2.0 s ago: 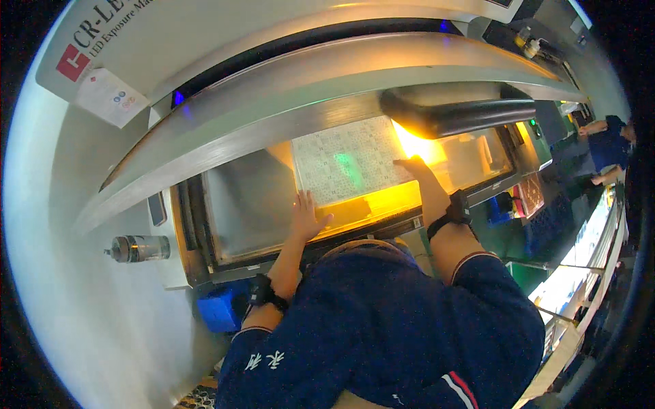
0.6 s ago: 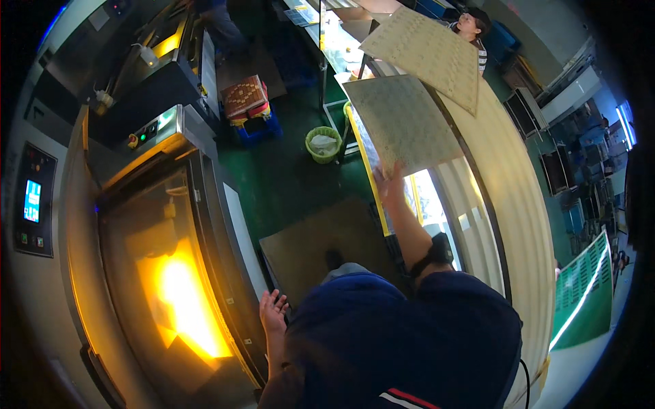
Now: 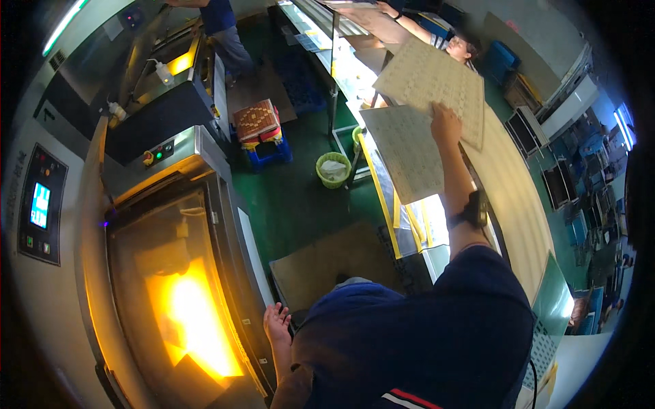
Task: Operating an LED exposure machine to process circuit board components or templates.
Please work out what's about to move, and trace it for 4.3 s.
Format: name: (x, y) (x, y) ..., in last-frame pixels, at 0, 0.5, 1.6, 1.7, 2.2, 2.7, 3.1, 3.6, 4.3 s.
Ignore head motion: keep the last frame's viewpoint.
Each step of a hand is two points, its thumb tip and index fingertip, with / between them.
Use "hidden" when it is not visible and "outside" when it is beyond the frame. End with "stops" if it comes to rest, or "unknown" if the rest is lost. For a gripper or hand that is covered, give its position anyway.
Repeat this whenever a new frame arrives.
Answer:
pale patterned circuit panel: (435, 86) (219, 236) (171, 331) stops
hinged exposure frame lid with black handle: (92, 271) (92, 271) (190, 362) (206, 349) (212, 341) (216, 335) (219, 341) (202, 322) (202, 322)
yellow squeegee with blue edge: hidden hidden hidden hidden hidden hidden hidden (313, 212) (237, 317)
left hand: (269, 309)/(270, 304) (168, 377)/(156, 359) (260, 406)/(253, 390) (280, 372)/(276, 363) (282, 357)/(279, 351) (273, 367)/(276, 374) (255, 349)/(239, 354) (251, 343)/(237, 346) (236, 360)/(233, 356)
right hand: (435, 116)/(436, 103) (307, 215)/(293, 213) (254, 304)/(252, 308) (268, 272)/(269, 274) (235, 223)/(235, 221) (258, 256)/(255, 255) (265, 261)/(260, 259) (353, 227)/(350, 226) (231, 249)/(221, 261)

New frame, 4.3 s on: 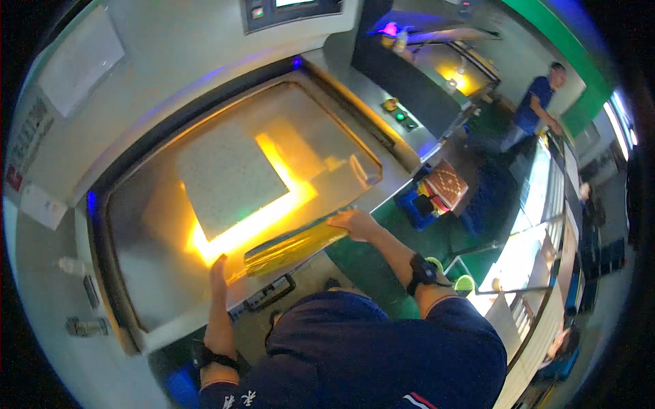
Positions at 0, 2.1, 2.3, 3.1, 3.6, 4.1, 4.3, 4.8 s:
yellow squeegee with blue edge: (287, 248) (294, 237) (297, 225) (253, 119) (292, 234) (295, 245) (290, 243) (242, 132)
left hand: (234, 253)/(235, 246) (264, 267)/(268, 244) (264, 249)/(268, 227) (225, 141)/(226, 123) (266, 270)/(268, 244) (269, 277)/(272, 249) (257, 271)/(261, 245) (241, 161)/(227, 146)
right hand: (356, 228)/(340, 220) (329, 227)/(312, 217) (334, 208)/(316, 201) (278, 111)/(265, 109) (332, 228)/(312, 216) (335, 233)/(316, 223) (337, 241)/(319, 228) (379, 242)/(376, 222)

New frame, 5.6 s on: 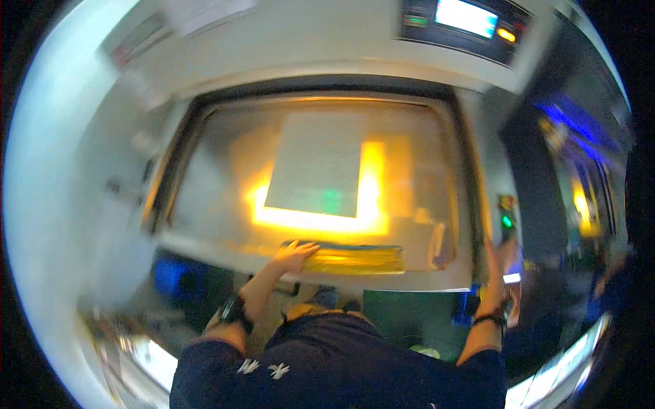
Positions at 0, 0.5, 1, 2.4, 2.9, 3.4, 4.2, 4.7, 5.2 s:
yellow squeegee with blue edge: (346, 259) (369, 250) (326, 242) (328, 250) (323, 246) (319, 244) hidden hidden hidden
hinged exposure frame lid with black handle: hidden hidden hidden hidden hidden hidden (309, 162) (295, 159) (304, 124)
green slotted circuit panel: hidden hidden hidden hidden hidden hidden (231, 158) (231, 158) (212, 181)
green slotted circuit panel: hidden hidden hidden hidden hidden hidden (338, 162) (338, 162) (355, 216)
left hand: (306, 269)/(320, 246) (330, 260)/(340, 240) (289, 239)/(306, 226) (282, 268)/(292, 247) (284, 252)/(293, 243) (285, 253)/(294, 237) (241, 258)/(258, 256) (177, 232)/(198, 228) (243, 178)/(253, 165)
right hand: (488, 241)/(513, 233) (493, 239)/(515, 234) (407, 302)/(421, 288) unknown

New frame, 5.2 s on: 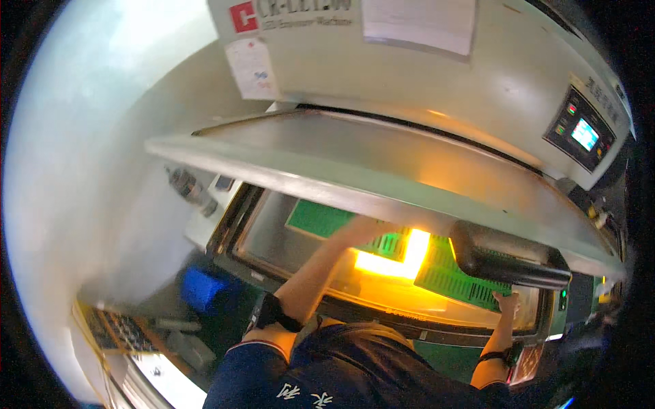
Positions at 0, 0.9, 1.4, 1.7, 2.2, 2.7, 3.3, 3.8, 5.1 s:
green slotted circuit panel: (343, 227) (368, 232) (361, 245) (351, 243) (339, 408) outside outside outside hidden
green slotted circuit panel: (461, 276) (502, 284) hidden hidden hidden hidden hidden hidden hidden
green slotted circuit panel: outside outside outside outside outside outside outside outside (349, 232)
left hand: (396, 235)/(396, 218) (285, 266)/(288, 251) (291, 266)/(294, 261) (275, 256)/(280, 251) (313, 309)/(324, 309) outside outside outside (298, 226)/(302, 218)
right hand: (493, 296)/(511, 294) (516, 294)/(528, 278) (415, 290)/(420, 287) (381, 307)/(384, 310) outside (203, 404)/(206, 399) outside outside (303, 401)/(308, 394)

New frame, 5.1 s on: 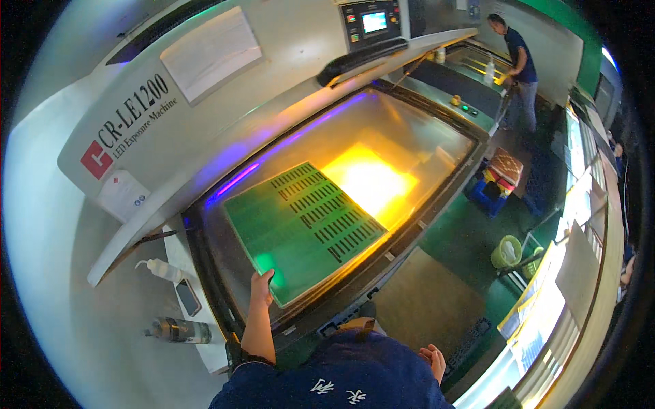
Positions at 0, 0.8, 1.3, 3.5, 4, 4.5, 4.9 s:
hinged exposure frame lid with black handle: (261, 128) (261, 128) (330, 157) (322, 209) stops
green slotted circuit panel: (303, 231) (285, 218) (279, 216) stops
left hand: (269, 272)/(265, 267) (296, 267)/(279, 252) (339, 271)/(323, 252) (371, 249)/(357, 237) (379, 258)/(363, 249) (385, 251)/(368, 244) (380, 255)/(362, 246)
right hand: (436, 350)/(430, 345) (374, 89)/(376, 54) (402, 184)/(405, 169) unknown

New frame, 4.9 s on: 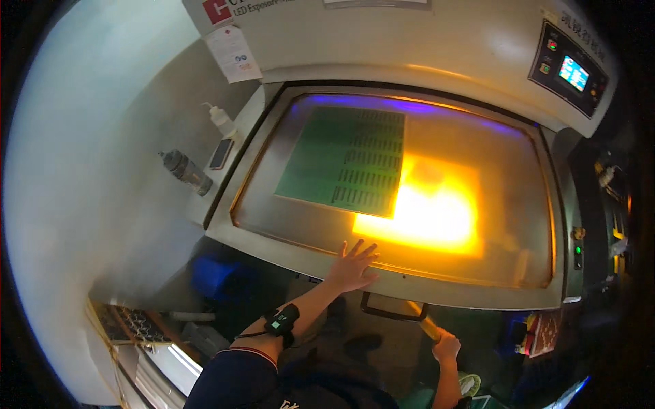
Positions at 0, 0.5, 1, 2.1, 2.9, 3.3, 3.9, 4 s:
yellow squeegee with blue edge: (428, 324) (351, 273) (341, 139) (323, 244) (385, 152) (401, 110) (378, 245) (389, 245)
left hand: (375, 276)/(374, 253) (294, 282)/(310, 252) (302, 139)/(316, 130) (275, 226)/(297, 211) (334, 150)/(351, 143) (363, 111)/(376, 102) (321, 232)/(346, 216) (324, 252)/(347, 228)
right hand: (437, 341)/(439, 329) (401, 297)/(393, 275) (380, 146)/(370, 133) (365, 263)/(360, 238) (422, 166)/(409, 152) (437, 119)/(425, 106) (419, 257)/(408, 236) (430, 267)/(426, 247)

